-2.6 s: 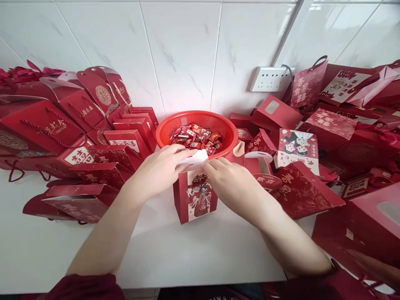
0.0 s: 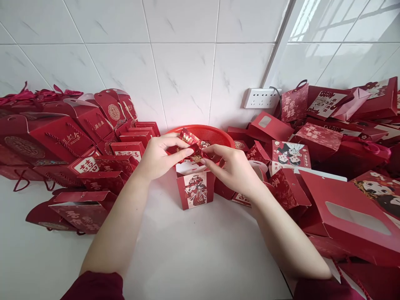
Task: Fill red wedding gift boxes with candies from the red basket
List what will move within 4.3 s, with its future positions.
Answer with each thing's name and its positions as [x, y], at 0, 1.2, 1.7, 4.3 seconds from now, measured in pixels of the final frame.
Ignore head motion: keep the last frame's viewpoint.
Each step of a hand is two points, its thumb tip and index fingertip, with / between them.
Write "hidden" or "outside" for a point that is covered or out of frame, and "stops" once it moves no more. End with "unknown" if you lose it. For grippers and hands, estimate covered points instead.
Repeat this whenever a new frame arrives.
handful of red wrapped candies: [194, 148] [197, 163] [194, 166] hidden
left hand: [192, 150]/[192, 153] [191, 183]/[179, 179] [186, 183]/[183, 164] [199, 156]/[196, 154]
right hand: [204, 159]/[200, 153] [205, 169]/[204, 168] [203, 171]/[205, 171] [215, 191]/[201, 185]

